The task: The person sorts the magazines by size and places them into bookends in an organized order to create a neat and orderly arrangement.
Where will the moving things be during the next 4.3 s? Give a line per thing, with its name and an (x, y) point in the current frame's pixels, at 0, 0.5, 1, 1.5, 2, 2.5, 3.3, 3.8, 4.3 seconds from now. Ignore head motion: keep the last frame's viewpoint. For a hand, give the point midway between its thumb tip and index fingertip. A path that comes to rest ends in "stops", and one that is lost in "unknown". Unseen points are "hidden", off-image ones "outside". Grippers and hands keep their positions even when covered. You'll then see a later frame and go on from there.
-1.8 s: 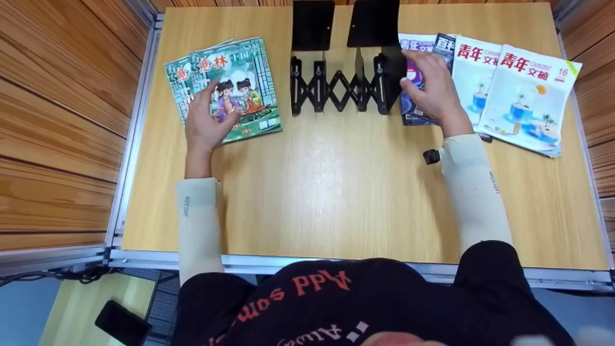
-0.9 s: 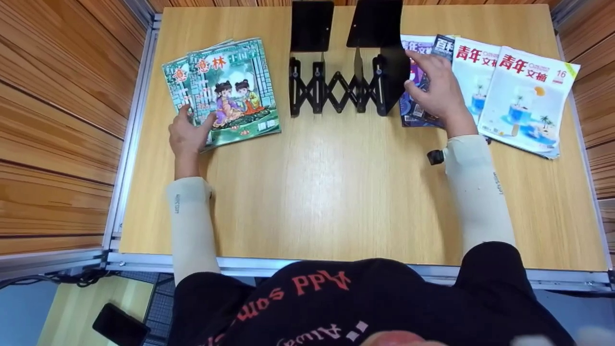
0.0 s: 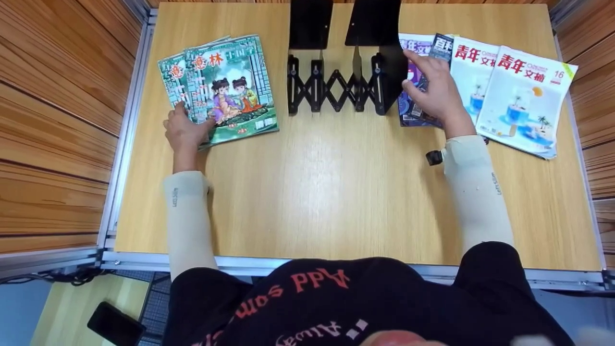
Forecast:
green illustrated magazine: (231, 88) (231, 89) (230, 88) (232, 89) (226, 69) (225, 52) (270, 26) (301, 25) (318, 28)
left hand: (203, 110) (210, 111) (205, 106) (199, 94) (199, 73) (202, 54) (255, 42) (297, 44) (316, 62)

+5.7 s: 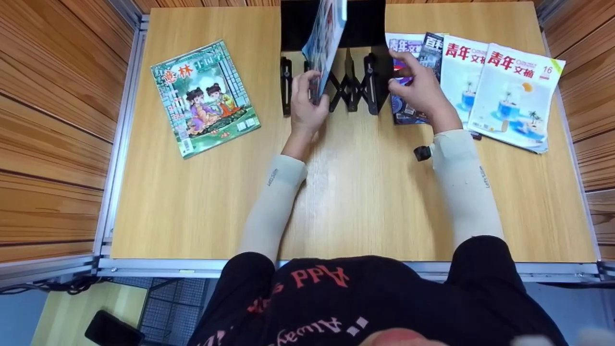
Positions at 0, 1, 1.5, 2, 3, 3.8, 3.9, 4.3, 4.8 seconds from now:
left hand: (327, 85) (327, 91) (321, 95) (254, 93) (181, 112) (190, 116) (191, 118) stops

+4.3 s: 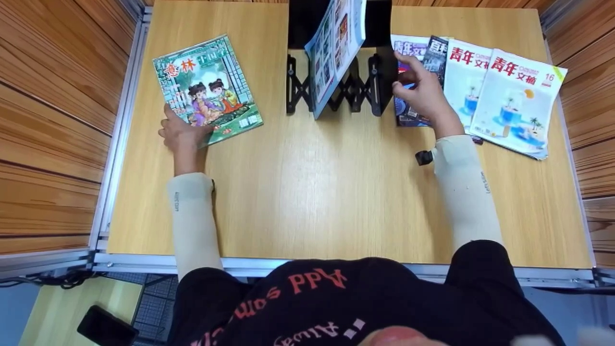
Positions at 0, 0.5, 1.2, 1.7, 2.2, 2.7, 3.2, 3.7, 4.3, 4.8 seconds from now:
green illustrated magazine: (208, 92) (208, 92) (207, 92) (206, 91) (207, 93) (209, 95) (208, 92) (205, 90) (200, 69) (200, 56)
left hand: (195, 115) (194, 117) (191, 115) (193, 117) (190, 116) (182, 112) (176, 103) (176, 94) (179, 83) (184, 77)

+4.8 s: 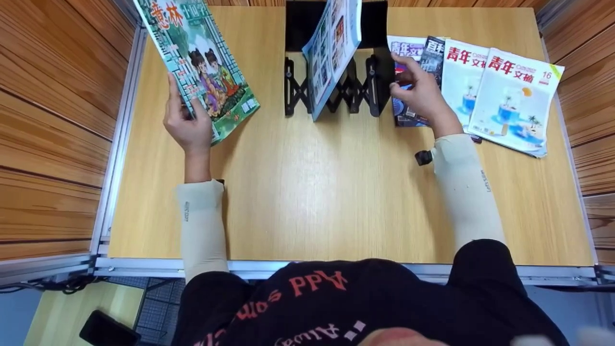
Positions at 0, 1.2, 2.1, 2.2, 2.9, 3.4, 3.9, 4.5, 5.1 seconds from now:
green illustrated magazine: (200, 65) (196, 51) (217, 40) (219, 40) (234, 33) (256, 30) (276, 31) (295, 34) (306, 38)
left hand: (184, 86) (189, 79) (208, 61) (209, 61) (225, 56) (248, 55) (273, 57) (293, 62) (303, 63)

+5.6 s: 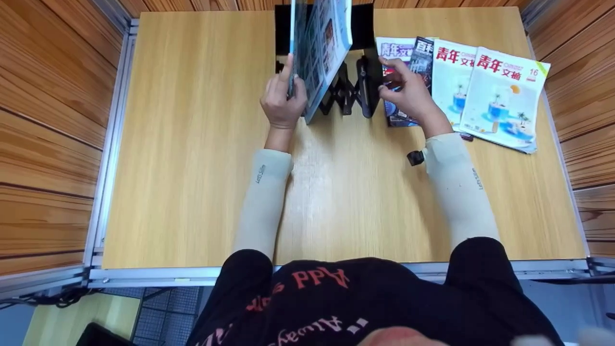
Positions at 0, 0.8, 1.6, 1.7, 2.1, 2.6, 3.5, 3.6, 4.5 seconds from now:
green illustrated magazine: (299, 44) (290, 54) (301, 54) (303, 54) (304, 54) (310, 55) (332, 55) (329, 56) (327, 64)
left hand: (297, 68) (296, 75) (304, 73) (305, 74) (307, 82) (311, 88) (321, 97) (320, 98) (272, 53)

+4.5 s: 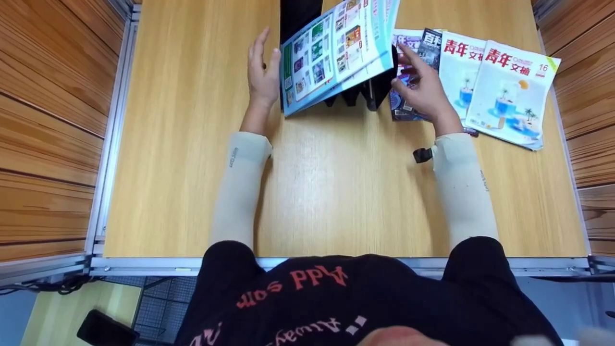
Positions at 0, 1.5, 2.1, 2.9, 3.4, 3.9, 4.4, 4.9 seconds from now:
dark-covered magazine: (430, 55) (430, 55) (426, 64) (432, 69) (432, 70) (445, 66) (450, 61) (450, 52)
right hand: (401, 63) (405, 98) (412, 94) (426, 83) (433, 81) (447, 75) (450, 73) (453, 66)

